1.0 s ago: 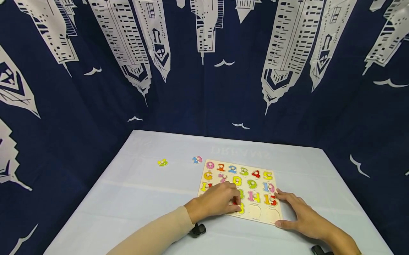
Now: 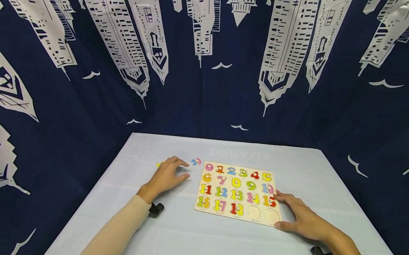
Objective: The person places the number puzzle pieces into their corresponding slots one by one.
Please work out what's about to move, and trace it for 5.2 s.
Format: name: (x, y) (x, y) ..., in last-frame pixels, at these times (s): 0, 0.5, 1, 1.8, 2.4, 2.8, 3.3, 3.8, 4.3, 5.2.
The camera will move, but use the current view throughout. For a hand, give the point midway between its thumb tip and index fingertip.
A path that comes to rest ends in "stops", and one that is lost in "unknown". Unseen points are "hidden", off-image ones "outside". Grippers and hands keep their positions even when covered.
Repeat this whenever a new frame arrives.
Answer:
yellow and green number 19 puzzle piece: (159, 165) (162, 165) (164, 165) (207, 179) (246, 205) (255, 213) stops
left hand: (193, 171) (170, 164) (168, 165) (209, 177) (251, 206) (260, 213) (260, 214) (260, 214) (254, 205) (205, 164)

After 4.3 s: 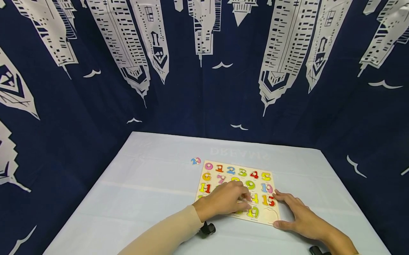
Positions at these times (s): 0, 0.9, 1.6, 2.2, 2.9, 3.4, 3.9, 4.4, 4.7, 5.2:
blue and pink number 20 puzzle piece: (196, 161) (196, 161) (195, 160) (195, 158) (224, 180) (255, 203) (271, 217) stops
left hand: (254, 205) (205, 163) (201, 160) (202, 159) (230, 180) (261, 203) (276, 217) (279, 217) (277, 216) (275, 213)

